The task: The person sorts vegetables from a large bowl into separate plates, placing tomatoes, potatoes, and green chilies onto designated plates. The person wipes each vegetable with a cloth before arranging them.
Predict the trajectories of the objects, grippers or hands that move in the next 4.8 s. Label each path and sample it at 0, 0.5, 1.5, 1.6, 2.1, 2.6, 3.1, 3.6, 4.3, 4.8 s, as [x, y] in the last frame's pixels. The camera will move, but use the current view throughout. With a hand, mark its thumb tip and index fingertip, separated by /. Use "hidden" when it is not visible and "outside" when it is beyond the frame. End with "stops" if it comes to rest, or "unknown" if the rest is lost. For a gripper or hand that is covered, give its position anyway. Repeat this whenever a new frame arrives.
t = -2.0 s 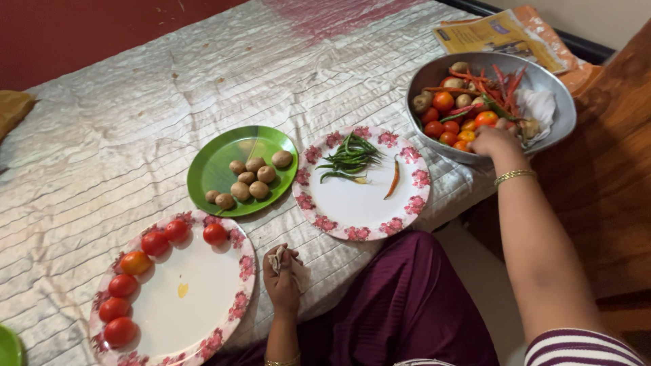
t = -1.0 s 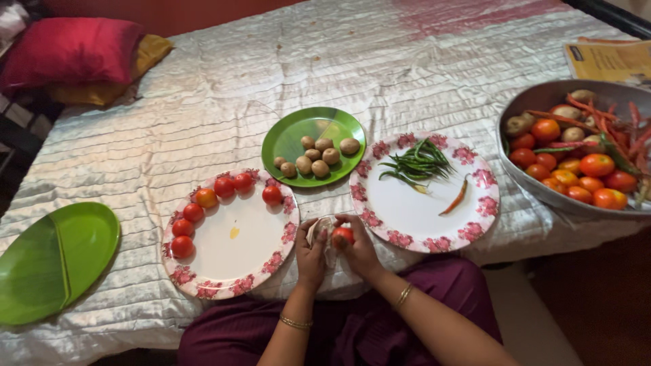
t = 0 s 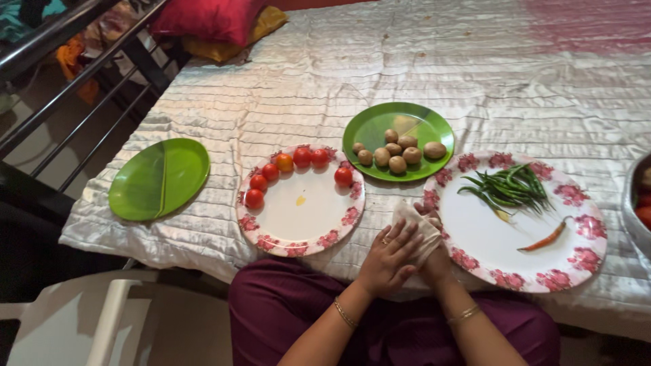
red tomato: hidden hidden [384, 246] [384, 245] [383, 228] [376, 211] [374, 208] [386, 219] [380, 225] [376, 219]
small white wiping cloth: [419, 230] [385, 230] [382, 233] [382, 232] [375, 230] [369, 206] [363, 207] [369, 218] stops
left hand: [414, 265]/[419, 235] [392, 240]/[381, 220] [370, 226]/[377, 231] [370, 225]/[376, 228] [389, 233]/[379, 218] [367, 213]/[372, 202] [378, 214]/[373, 199] [376, 223]/[377, 207] [384, 224]/[375, 203] [378, 224]/[376, 207]
right hand: [428, 223]/[421, 205] [418, 226]/[385, 229] [384, 249]/[375, 228] [384, 247]/[374, 226] [391, 227]/[385, 214] [374, 216]/[379, 193] [384, 205]/[380, 192] [376, 225]/[382, 195] [391, 222]/[387, 212] [380, 222]/[379, 202]

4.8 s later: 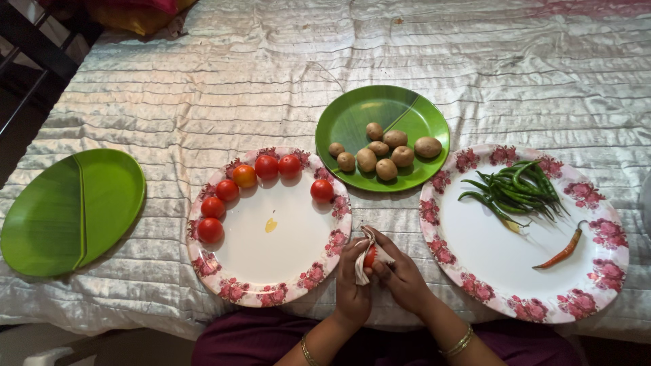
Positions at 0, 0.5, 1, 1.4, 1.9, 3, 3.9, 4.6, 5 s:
red tomato: [369, 257] [378, 261] [377, 255] [388, 253] [377, 265] [389, 266] [379, 260] [383, 266] [369, 265]
small white wiping cloth: [362, 256] [366, 258] [366, 259] [370, 266] [365, 266] [386, 254] [386, 247] [375, 281] [386, 247]
left hand: [373, 267]/[368, 243] [371, 264]/[369, 247] [385, 267]/[373, 247] [374, 269]/[377, 247] [396, 282]/[372, 246] [395, 285]/[387, 254] [368, 268]/[375, 249] [395, 285]/[381, 248] [382, 283]/[364, 240]
right hand: [375, 263]/[369, 229] [372, 265]/[372, 229] [386, 246]/[373, 228] [381, 255]/[374, 243] [385, 243]/[378, 245] [402, 239]/[384, 249] [363, 278]/[372, 230] [398, 242]/[374, 249] [384, 246]/[373, 247]

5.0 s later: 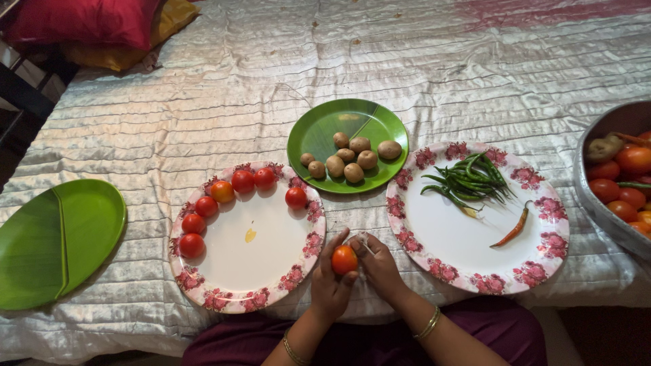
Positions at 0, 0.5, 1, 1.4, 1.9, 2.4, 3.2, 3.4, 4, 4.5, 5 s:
red tomato: [344, 260] [354, 253] [345, 257] [361, 244] [349, 265] [358, 251] [348, 257] [358, 246] [351, 268] [352, 250] [327, 258]
small white wiping cloth: [359, 243] [358, 274] [360, 271] [358, 272] [357, 274] [355, 276] [357, 276] [357, 276] [357, 276] [357, 277] [350, 270]
left hand: [355, 272]/[337, 236] [348, 262]/[347, 237] [356, 269]/[342, 232] [351, 262]/[351, 238] [368, 277]/[346, 242] [343, 258]/[348, 239] [360, 270]/[343, 234] [351, 267]/[351, 237] [372, 276]/[350, 242] [353, 264]/[343, 236] [344, 262]/[321, 243]
right hand: [357, 242]/[348, 245] [363, 246]/[345, 243] [357, 238]/[345, 243] [357, 242]/[348, 238] [358, 238]/[343, 250] [351, 255]/[344, 243] [356, 244]/[344, 243] [351, 253]/[346, 244] [358, 240]/[345, 248] [361, 244]/[346, 244] [350, 249]/[345, 251]

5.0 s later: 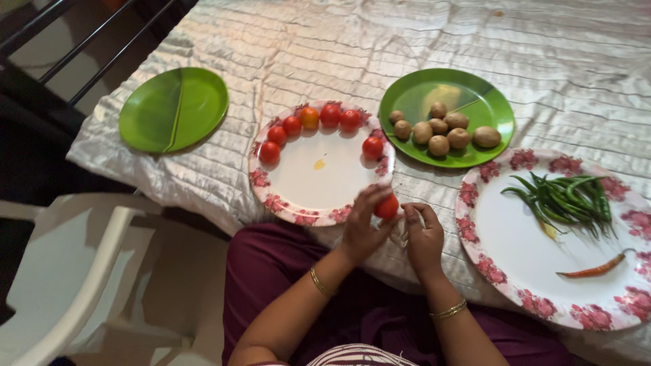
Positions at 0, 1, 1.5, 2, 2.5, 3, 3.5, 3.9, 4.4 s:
red tomato: [386, 206] [363, 123] [365, 128] stops
small white wiping cloth: [401, 228] [390, 230] [389, 232] [392, 223] [519, 211] [538, 220] outside outside outside
left hand: [400, 215]/[387, 188] [371, 129]/[366, 108] [367, 125]/[370, 123] [362, 131]/[367, 111] [378, 126]/[373, 107] [473, 223]/[478, 192] [467, 210]/[470, 182] [464, 209]/[467, 182] [461, 208]/[467, 186]
right hand: [409, 209]/[403, 209] [396, 212]/[394, 210] [394, 213]/[392, 211] [392, 216]/[394, 210] [534, 196]/[537, 196] [554, 202]/[552, 203] outside outside outside

